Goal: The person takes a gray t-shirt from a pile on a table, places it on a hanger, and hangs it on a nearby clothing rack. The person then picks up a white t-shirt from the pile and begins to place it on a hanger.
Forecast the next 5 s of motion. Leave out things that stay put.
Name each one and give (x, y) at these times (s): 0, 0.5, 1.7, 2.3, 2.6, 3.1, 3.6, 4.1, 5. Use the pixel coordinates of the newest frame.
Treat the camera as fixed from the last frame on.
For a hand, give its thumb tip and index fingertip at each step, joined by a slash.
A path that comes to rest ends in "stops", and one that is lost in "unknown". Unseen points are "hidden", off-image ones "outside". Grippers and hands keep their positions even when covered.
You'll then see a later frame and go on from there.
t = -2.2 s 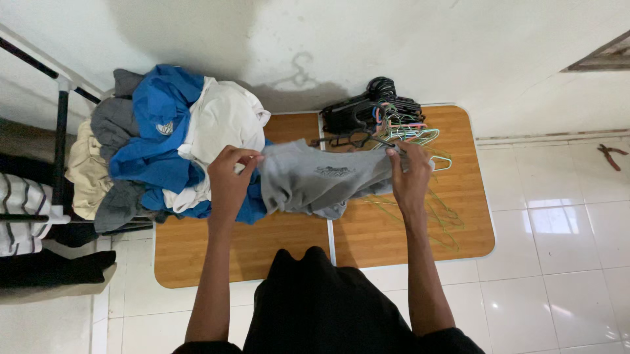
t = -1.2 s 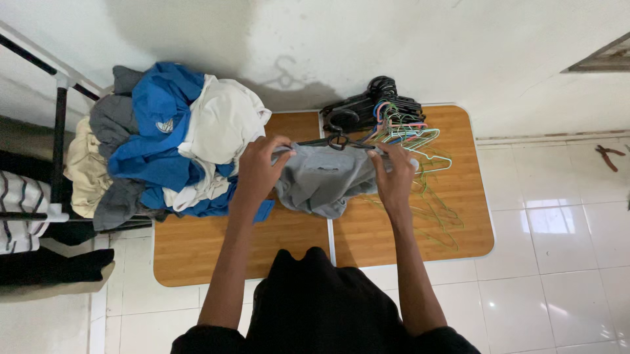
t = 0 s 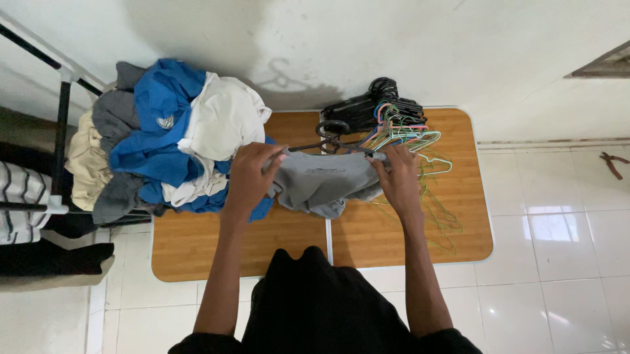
gray t-shirt: (325, 181) (325, 180) (302, 186) (265, 231) (242, 235) (128, 269) (19, 311) outside outside
black plastic hanger: (330, 145) (335, 146) (241, 185) (156, 300) (97, 337) outside outside outside hidden
left hand: (283, 158)/(282, 148) (287, 163)/(283, 154) (252, 243)/(249, 217) outside/(189, 312) outside/(135, 350) outside outside outside unknown
right hand: (373, 162)/(380, 155) (375, 160)/(382, 152) (230, 282)/(239, 261) outside outside outside outside outside unknown

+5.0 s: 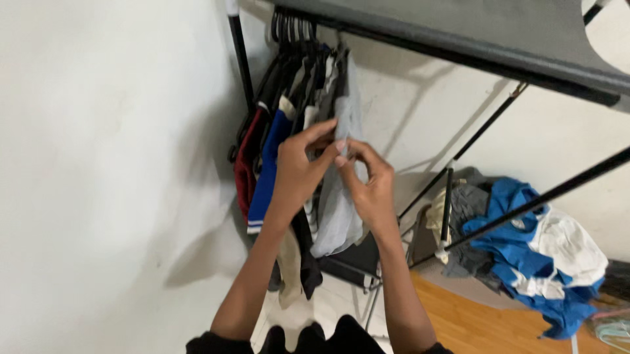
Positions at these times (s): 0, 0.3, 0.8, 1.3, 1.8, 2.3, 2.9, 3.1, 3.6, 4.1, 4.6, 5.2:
gray t-shirt: (340, 182) (351, 135) (372, 148) (393, 157) (384, 195) stops
black plastic hanger: (342, 69) (349, 55) (366, 62) (389, 82) (380, 98) hidden hidden hidden hidden hidden hidden hidden
white t-shirt: (565, 250) (565, 250) (565, 250) (565, 250) (565, 250) (565, 250) (565, 250) (565, 250) (565, 250) (565, 250) (565, 250) (600, 191)
left hand: (342, 144)/(336, 121) (320, 122)/(323, 101) (331, 128)/(335, 111) (367, 157)/(372, 143) (423, 198)/(426, 186) (541, 263)/(544, 249) outside outside outside outside (620, 203)/(616, 191) outside/(623, 189)
right hand: (339, 157)/(341, 143) (328, 144)/(338, 125) (341, 143)/(350, 124) (379, 158)/(381, 146) (442, 206)/(441, 197) (569, 281)/(563, 275) outside outside outside outside (622, 211)/outside outside

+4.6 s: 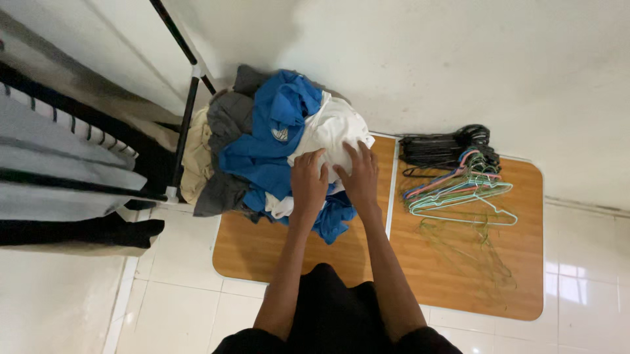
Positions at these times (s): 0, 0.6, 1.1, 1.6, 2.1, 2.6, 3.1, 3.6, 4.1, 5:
white t-shirt: (335, 133) (326, 137) (349, 141) (348, 150) (386, 159) (396, 161) (430, 169) (446, 184) (444, 203) (437, 215)
left hand: (326, 163)/(323, 147) (328, 166)/(321, 148) (358, 161)/(355, 159) (425, 155)/(426, 146) (385, 175)/(386, 168) (458, 191)/(464, 181) (457, 204)/(457, 187) (492, 200)/(494, 189) (499, 208)/(500, 199) (482, 203)/(485, 197)
right hand: (336, 167)/(346, 143) (362, 155)/(366, 157) (417, 147)/(416, 147) (421, 166)/(429, 150) (473, 178)/(478, 162) (460, 206)/(473, 183) (506, 203)/(507, 194) (535, 214)/(525, 206) (488, 232)/(516, 209) (472, 230)/(487, 207)

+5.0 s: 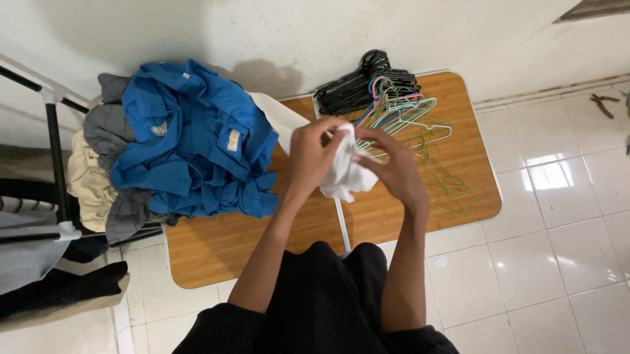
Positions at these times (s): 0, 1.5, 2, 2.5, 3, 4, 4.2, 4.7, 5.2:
white t-shirt: (337, 159) (354, 169) (360, 167) (360, 178) (355, 171) (355, 173) (351, 171) (351, 165) (360, 160)
left hand: (345, 131)/(346, 123) (378, 134)/(373, 131) (361, 137)/(366, 131) (374, 136)/(369, 139) (361, 104)/(360, 112) (354, 121)/(351, 121) (349, 119)/(346, 119) (333, 122)/(325, 117) (348, 143)/(340, 141)
right hand: (354, 160)/(357, 133) (383, 138)/(388, 135) (383, 146)/(395, 125) (393, 132)/(394, 129) (373, 138)/(376, 131) (376, 137)/(376, 127) (360, 142)/(365, 138) (372, 117)/(376, 119) (389, 110)/(390, 108)

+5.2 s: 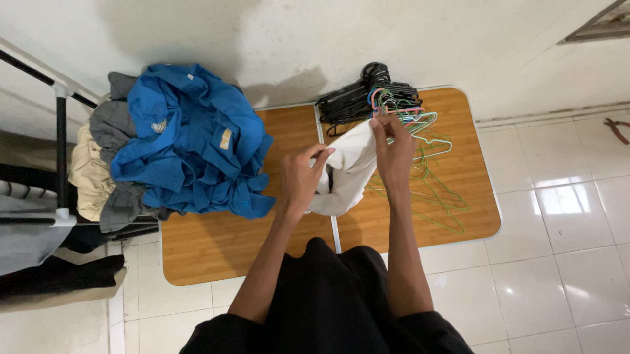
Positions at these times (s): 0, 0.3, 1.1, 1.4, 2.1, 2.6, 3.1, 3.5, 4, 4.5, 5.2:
white t-shirt: (345, 169) (330, 173) (325, 171) (336, 166) (312, 174) (331, 185) (336, 180) (331, 171) (324, 162) (336, 176) (313, 173)
left hand: (333, 152)/(326, 149) (333, 137)/(328, 138) (314, 148)/(295, 135) (310, 151)/(308, 150) (313, 128)/(310, 131) (325, 160)/(323, 153) (340, 159)/(338, 154) (332, 149)/(328, 146) (317, 140)/(313, 137) (330, 144)/(324, 143) (311, 129)/(307, 134)
right hand: (374, 122)/(376, 120) (351, 144)/(357, 139) (340, 130)/(345, 134) (365, 129)/(367, 133) (324, 152)/(332, 153) (346, 139)/(349, 142) (353, 138)/(356, 138) (350, 139)/(358, 144) (339, 153)/(342, 151) (363, 139)/(367, 141) (329, 155)/(332, 154)

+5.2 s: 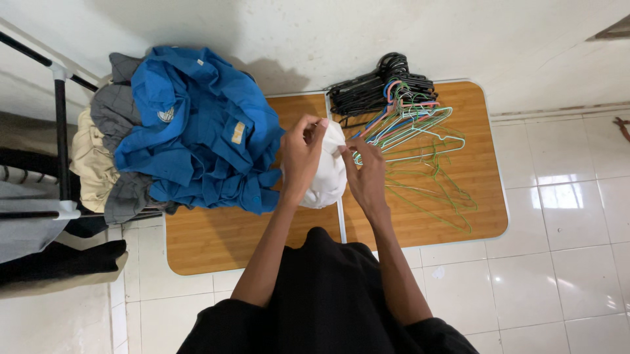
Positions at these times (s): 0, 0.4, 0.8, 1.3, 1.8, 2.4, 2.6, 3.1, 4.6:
white t-shirt: (326, 167) (339, 161) (338, 164) (341, 175) (324, 168) (328, 174) (330, 170) (325, 159) (342, 164)
left hand: (327, 121)/(322, 126) (347, 165)/(328, 148) (322, 153)/(322, 145) (330, 158)/(321, 139) (344, 153)/(342, 143) (336, 154)/(336, 140) (326, 154)/(327, 140) (295, 123)/(293, 118) (309, 131)/(309, 130)
right hand: (343, 149)/(346, 147) (357, 136)/(361, 137) (359, 140)/(364, 140) (382, 134)/(383, 135) (338, 169)/(350, 157) (345, 152)/(350, 147) (346, 152)/(348, 148) (354, 144)/(357, 144) (380, 140)/(379, 138)

